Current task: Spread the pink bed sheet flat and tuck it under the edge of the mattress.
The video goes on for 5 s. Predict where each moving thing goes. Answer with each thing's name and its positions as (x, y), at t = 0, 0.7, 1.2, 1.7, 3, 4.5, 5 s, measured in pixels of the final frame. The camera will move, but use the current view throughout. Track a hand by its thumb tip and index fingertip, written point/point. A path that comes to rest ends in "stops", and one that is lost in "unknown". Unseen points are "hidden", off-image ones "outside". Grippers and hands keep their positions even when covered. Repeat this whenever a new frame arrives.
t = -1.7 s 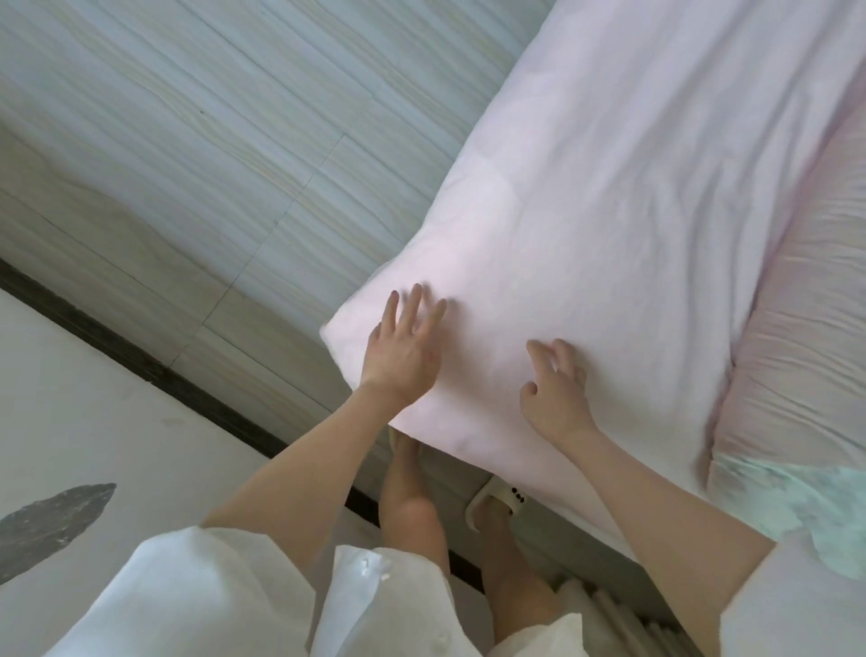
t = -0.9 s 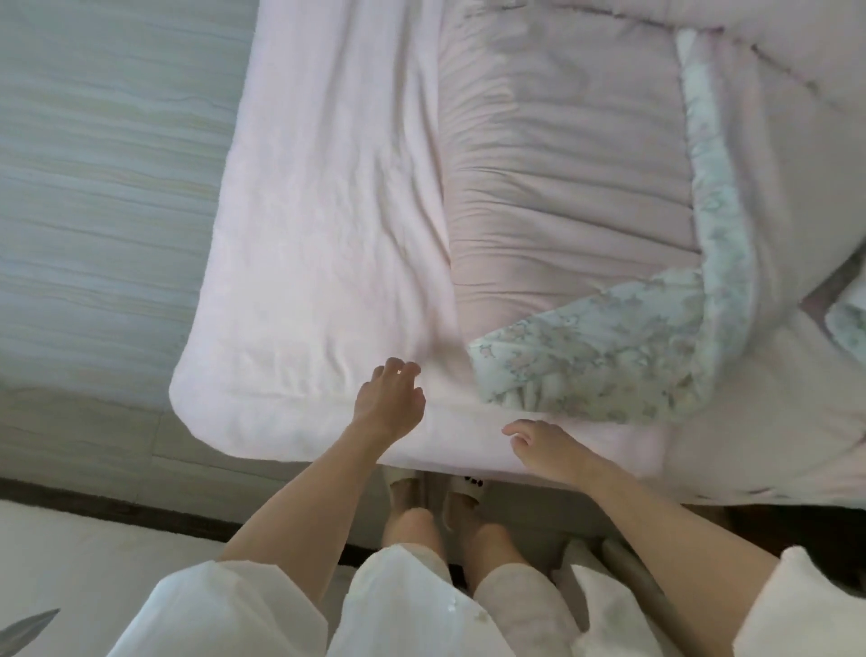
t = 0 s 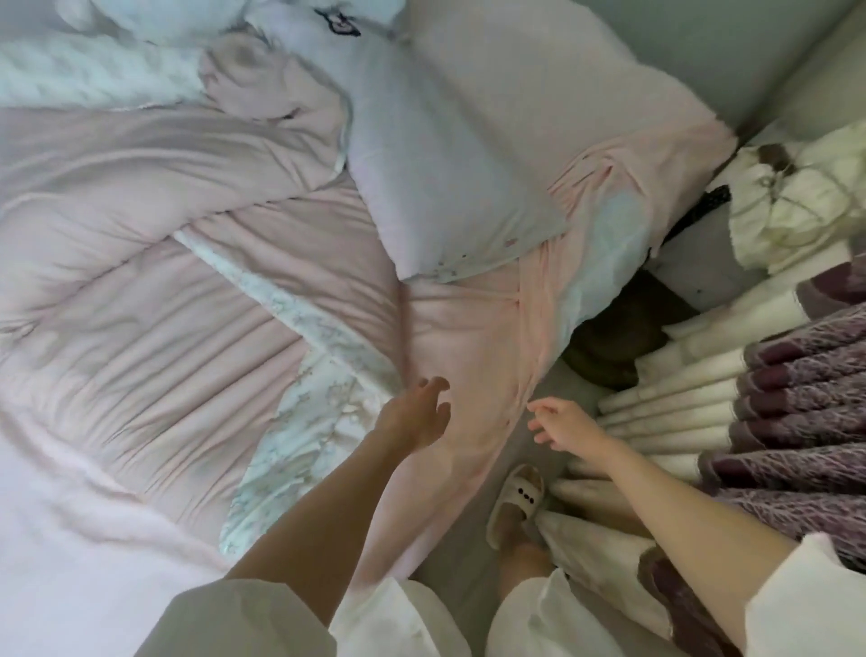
pink bed sheet: (474, 339) (474, 339) (576, 182) (604, 182) (628, 184) (642, 142) (660, 118)
left hand: (447, 399)/(446, 380) (562, 266)/(551, 260) (545, 256)/(544, 261) (623, 247)/(624, 251) (644, 249)/(635, 242) (655, 188)/(653, 177) (681, 156)/(679, 134)
right hand: (535, 409)/(523, 407) (649, 279)/(632, 280) (605, 229)/(593, 234) (606, 218)/(602, 231) (709, 266)/(698, 267) (722, 219)/(716, 226) (737, 173)/(728, 175)

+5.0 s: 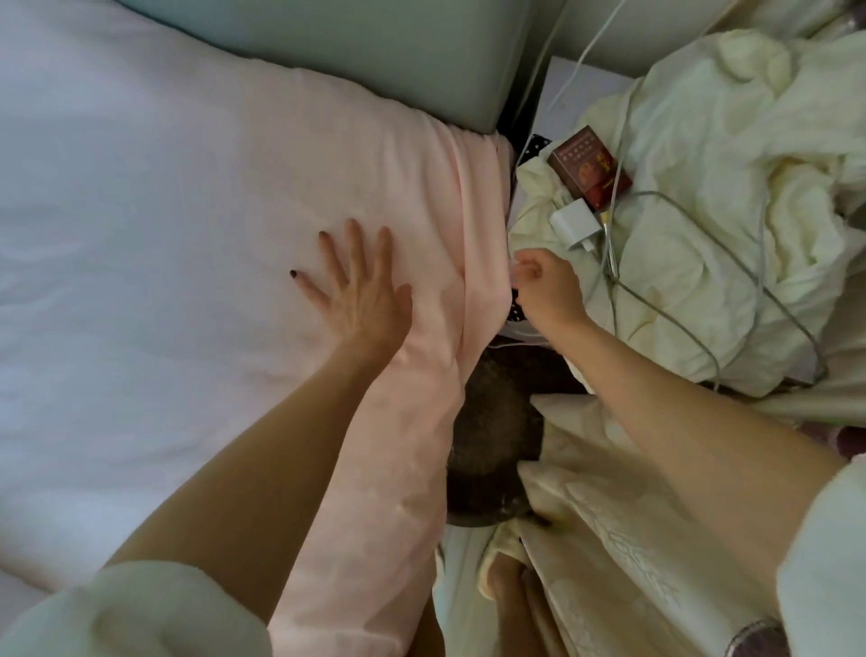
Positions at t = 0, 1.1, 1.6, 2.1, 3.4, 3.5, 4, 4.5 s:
pink bed sheet: (284, 298) (280, 267) (285, 268) (274, 297) (274, 470) (278, 505) outside outside
left hand: (406, 276)/(379, 223) (403, 252)/(369, 159) (403, 248)/(371, 159) (400, 250)/(367, 185) outside/(298, 617) outside outside outside
right hand: (527, 266)/(515, 257) (488, 159)/(484, 140) (481, 155)/(483, 141) (429, 298)/(443, 266) (365, 616)/(334, 568) outside/(363, 630) outside outside

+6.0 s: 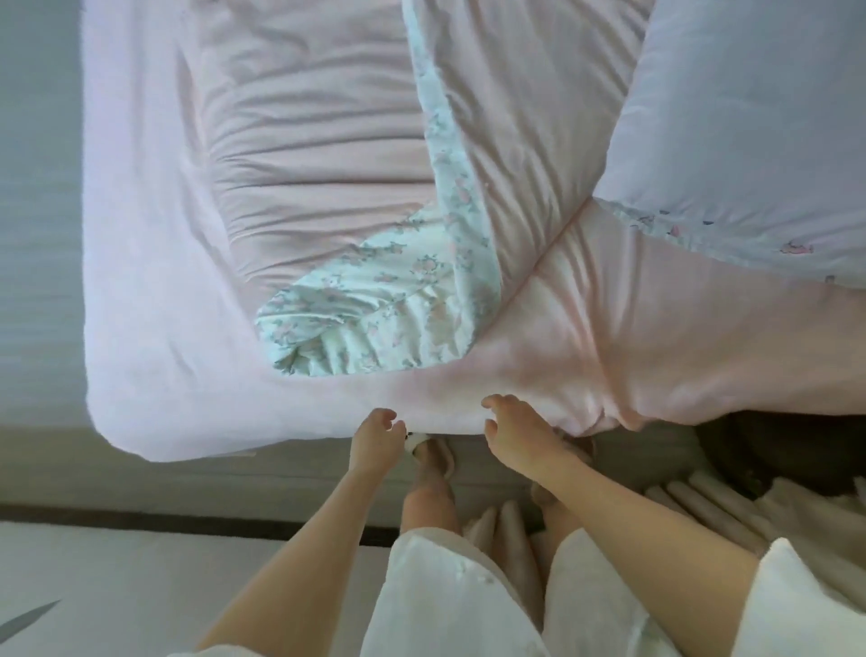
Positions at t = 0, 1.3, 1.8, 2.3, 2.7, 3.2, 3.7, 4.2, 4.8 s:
pink bed sheet: (514, 352) (514, 352) (203, 327) (371, 381) (399, 393) (405, 396) (397, 397) (393, 391) (243, 338)
left hand: (396, 422)/(391, 413) (215, 417)/(215, 413) (272, 412)/(299, 400) (348, 414)/(363, 413) (326, 392)/(342, 403) (333, 394)/(340, 405) (313, 395)/(332, 407) (324, 399)/(344, 402) (192, 378)/(208, 380)
right hand: (487, 415)/(480, 396) (287, 422)/(288, 395) (329, 435)/(355, 418) (385, 442)/(417, 424) (378, 437)/(404, 416) (374, 425)/(373, 416) (359, 437)/(358, 435) (350, 432)/(349, 425) (224, 425)/(270, 415)

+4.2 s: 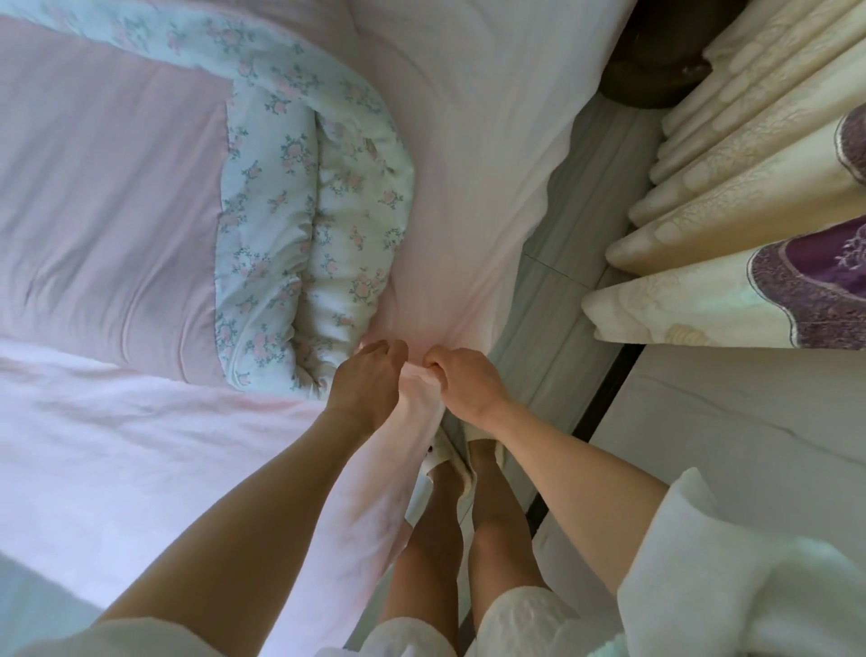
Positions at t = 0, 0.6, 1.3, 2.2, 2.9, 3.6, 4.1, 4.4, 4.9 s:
pink bed sheet: (419, 298) (272, 429) (220, 459) (202, 488) (190, 508) (151, 532) (182, 515) (164, 530) (161, 544)
left hand: (380, 365)/(398, 351) (274, 522)/(288, 504) (280, 576)/(275, 536) (279, 600)/(287, 552) (223, 638)/(219, 649) outside outside outside outside
right hand: (433, 359)/(427, 363) (347, 512)/(369, 457) (356, 553)/(351, 543) (364, 586)/(348, 545) outside/(294, 644) outside outside outside outside

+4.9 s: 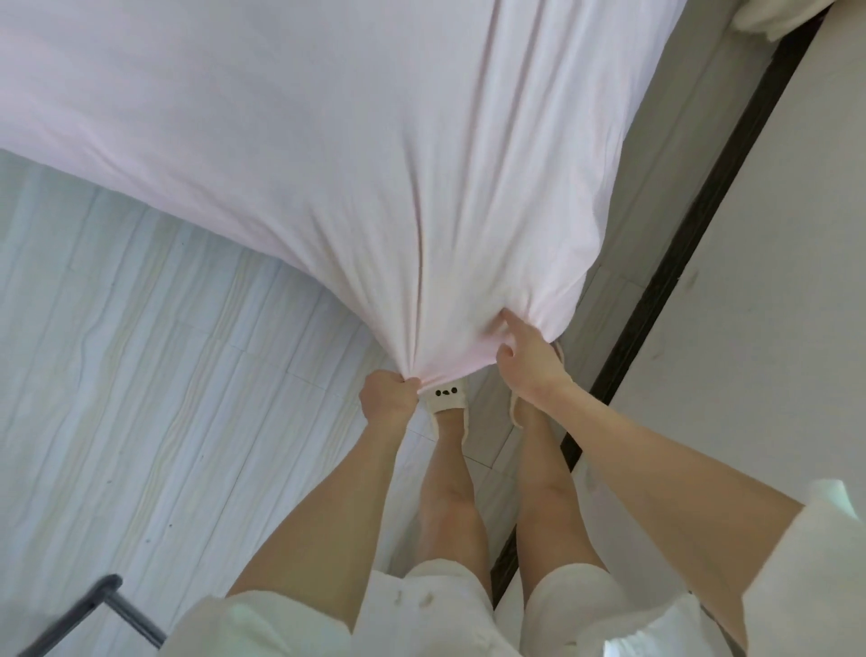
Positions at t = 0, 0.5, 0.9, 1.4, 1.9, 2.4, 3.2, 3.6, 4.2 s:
pink bed sheet: (379, 149) (395, 130) (450, 113) (475, 58) (504, 26) outside outside outside outside
left hand: (413, 385)/(415, 392) (407, 291)/(381, 258) (513, 245)/(513, 199) (559, 192)/(561, 135) (583, 118)/(573, 67) outside outside outside outside
right hand: (508, 343)/(507, 301) (566, 259)/(594, 235) (633, 260)/(627, 265) (636, 169)/(647, 169) (647, 146)/(639, 162) outside outside outside outside

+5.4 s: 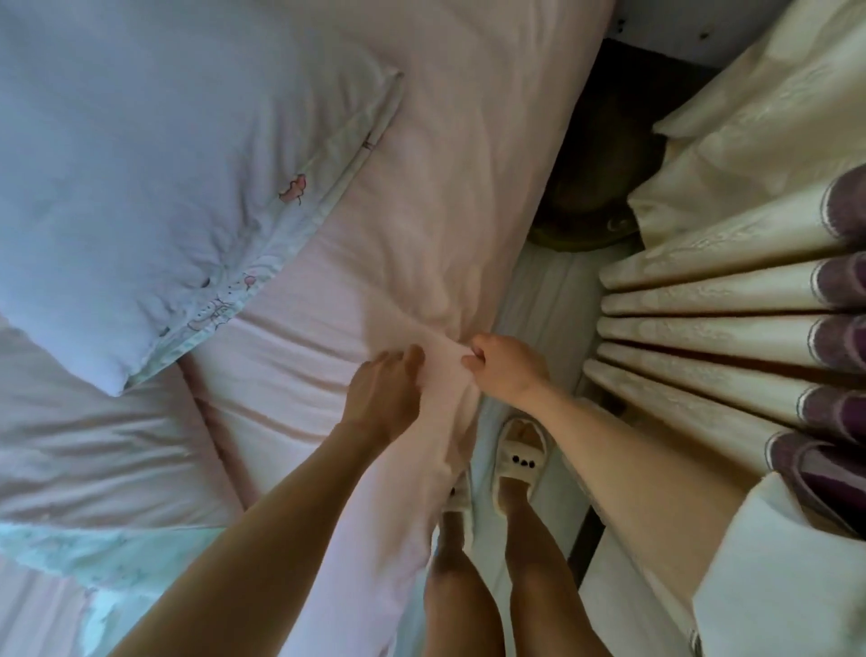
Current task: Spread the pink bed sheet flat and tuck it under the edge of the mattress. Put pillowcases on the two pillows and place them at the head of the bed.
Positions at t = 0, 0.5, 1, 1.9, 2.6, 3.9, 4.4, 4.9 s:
pink bed sheet: (392, 298) (436, 183) (429, 116) (416, 0) (225, 85) stops
lavender pillow with bow and cartoon-print back: (162, 163) (162, 163) (162, 163) (162, 163) (162, 163) outside outside outside
left hand: (415, 373)/(420, 350) (446, 261)/(437, 201) (474, 192)/(468, 195) (555, 21)/outside (124, 21)/(86, 4) outside outside outside
right hand: (463, 353)/(483, 367) (493, 285)/(493, 287) (498, 206)/(499, 211) outside outside outside outside outside

